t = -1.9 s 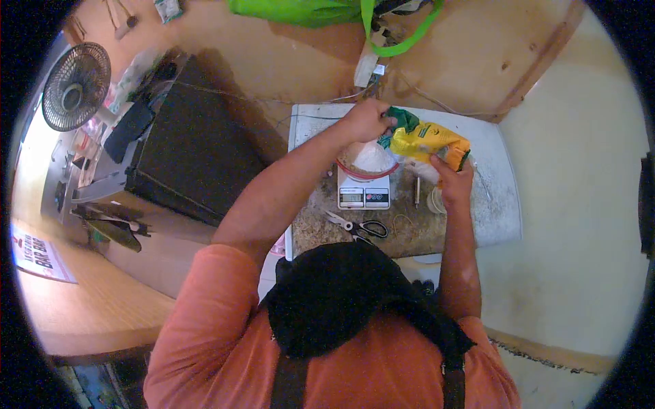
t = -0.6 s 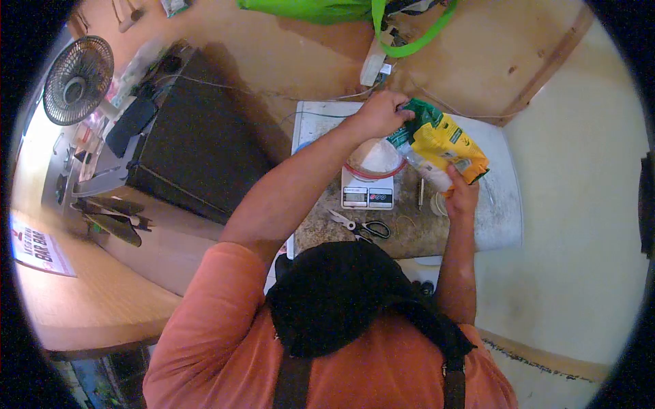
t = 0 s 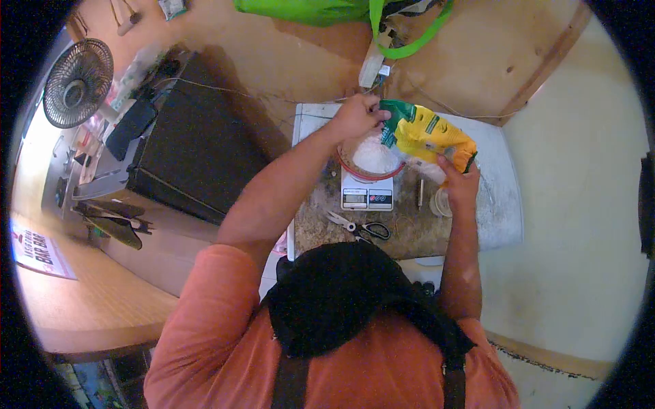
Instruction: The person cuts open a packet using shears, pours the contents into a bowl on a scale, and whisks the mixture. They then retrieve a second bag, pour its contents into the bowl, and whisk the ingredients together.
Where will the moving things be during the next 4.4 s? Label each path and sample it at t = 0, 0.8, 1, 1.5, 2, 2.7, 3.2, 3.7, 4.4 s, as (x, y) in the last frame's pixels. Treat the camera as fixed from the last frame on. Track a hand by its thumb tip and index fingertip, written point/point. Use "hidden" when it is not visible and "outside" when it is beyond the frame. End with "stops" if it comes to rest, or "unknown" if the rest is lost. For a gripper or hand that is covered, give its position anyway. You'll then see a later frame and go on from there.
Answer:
yellow and green flour bag: (428, 138) (438, 154) (437, 155) (430, 149) (428, 134) (437, 140) (441, 150) (436, 147) (430, 143)
left hand: (391, 116)/(384, 113) (421, 116)/(412, 112) (422, 116)/(414, 113) (400, 126)/(399, 124) (390, 120)/(394, 118) (400, 111)/(395, 109) (424, 116)/(419, 108) (407, 122)/(404, 121) (396, 120)/(394, 116)
right hand: (438, 154)/(447, 144) (441, 177)/(446, 164) (439, 176)/(443, 164) (438, 165)/(445, 152) (434, 152)/(441, 140) (444, 162)/(453, 146) (446, 174)/(451, 160) (442, 170)/(452, 153) (439, 161)/(447, 149)

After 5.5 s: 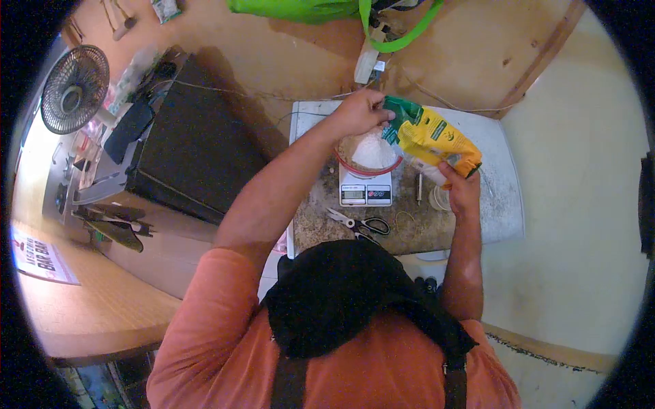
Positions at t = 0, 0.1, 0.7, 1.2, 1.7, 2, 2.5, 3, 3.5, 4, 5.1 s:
yellow and green flour bag: (431, 140) (431, 140) (444, 149) (427, 142) (420, 130) (425, 133) (440, 151) (438, 155) (434, 141) (432, 132) (423, 136)
left hand: (390, 114)/(389, 112) (390, 115)/(390, 112) (430, 111)/(428, 103) (389, 117)/(388, 117) (385, 117)/(388, 112) (389, 113)/(388, 109) (431, 115)/(431, 107) (441, 121)/(444, 113) (391, 118)/(391, 112) (394, 109)/(392, 103) (381, 120)/(379, 112)
right hand: (443, 160)/(450, 147) (441, 162)/(450, 148) (446, 170)/(449, 157) (436, 162)/(445, 149) (430, 147)/(436, 135) (438, 153)/(443, 143) (443, 172)/(444, 159) (441, 174)/(437, 161) (442, 163)/(453, 146) (440, 155)/(451, 141) (430, 157)/(439, 144)

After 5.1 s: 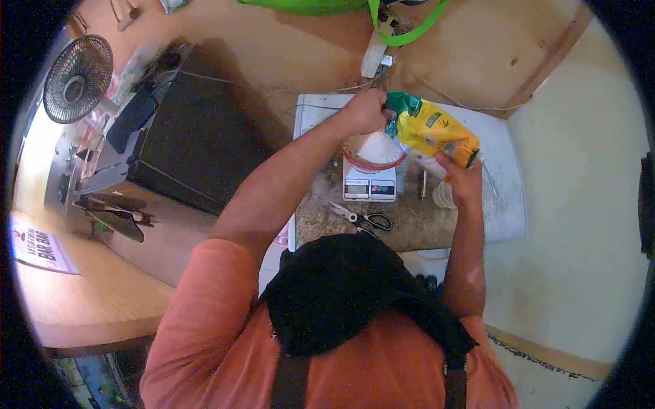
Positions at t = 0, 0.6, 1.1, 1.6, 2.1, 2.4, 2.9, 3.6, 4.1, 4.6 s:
yellow and green flour bag: (431, 131) (436, 129) (448, 150) (447, 150) (445, 153) (450, 164) (439, 166) (506, 214) (508, 197) (488, 184)
left hand: (388, 113)/(386, 105) (395, 111)/(394, 101) (441, 114)/(446, 110) (450, 111)/(452, 109) (466, 107)/(463, 98) (388, 99)/(389, 100) (436, 207)/(418, 149) (490, 230)/(507, 196) (479, 211)/(483, 183) (465, 219)/(467, 204)
right hand: (438, 153)/(447, 140) (441, 152)/(450, 138) (451, 171)/(446, 158) (452, 171)/(440, 156) (456, 176)/(436, 163) (456, 180)/(433, 166) (435, 190)/(412, 174) (526, 219)/(529, 208) (524, 197)/(525, 195) (505, 185)/(507, 186)

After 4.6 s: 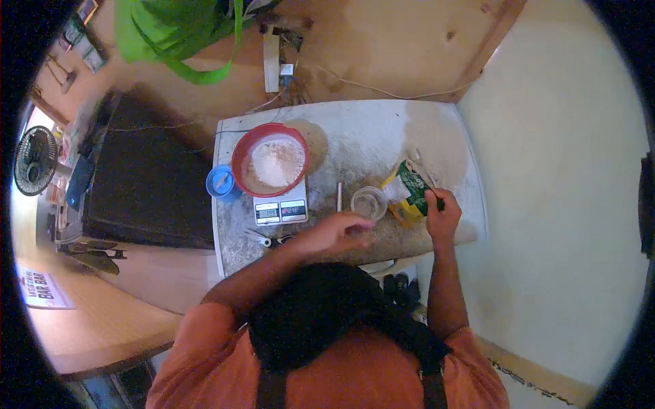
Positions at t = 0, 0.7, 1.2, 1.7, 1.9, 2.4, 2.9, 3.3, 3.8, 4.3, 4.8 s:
yellow and green flour bag: (406, 192) (396, 199) stops
red plastic bowl: (270, 160) (270, 160) (270, 160) (270, 160) (270, 160) (270, 160) (270, 160) (272, 162) (236, 146) (237, 145) (269, 160)
left hand: (366, 242)/(371, 224) (278, 261)/(280, 249) (299, 242)/(285, 212) (307, 234)/(292, 208) (303, 233)/(291, 207) (256, 247)/(252, 236) (235, 188)/(235, 184) (255, 179)/(245, 162) (215, 184)/(199, 154) (214, 181)/(200, 153) (252, 184)/(236, 164)
right hand: (431, 190)/(434, 191) (420, 183)/(423, 181) (424, 188)/(424, 188) stops

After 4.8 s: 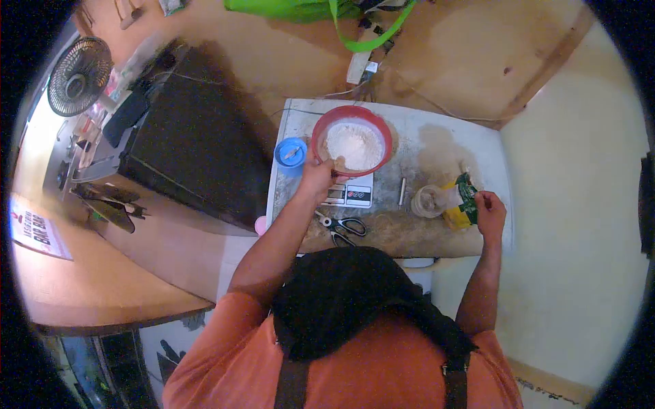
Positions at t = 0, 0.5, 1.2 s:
left hand: (336, 158)/(320, 137) (331, 155)/(316, 150) (298, 221)/(297, 216)

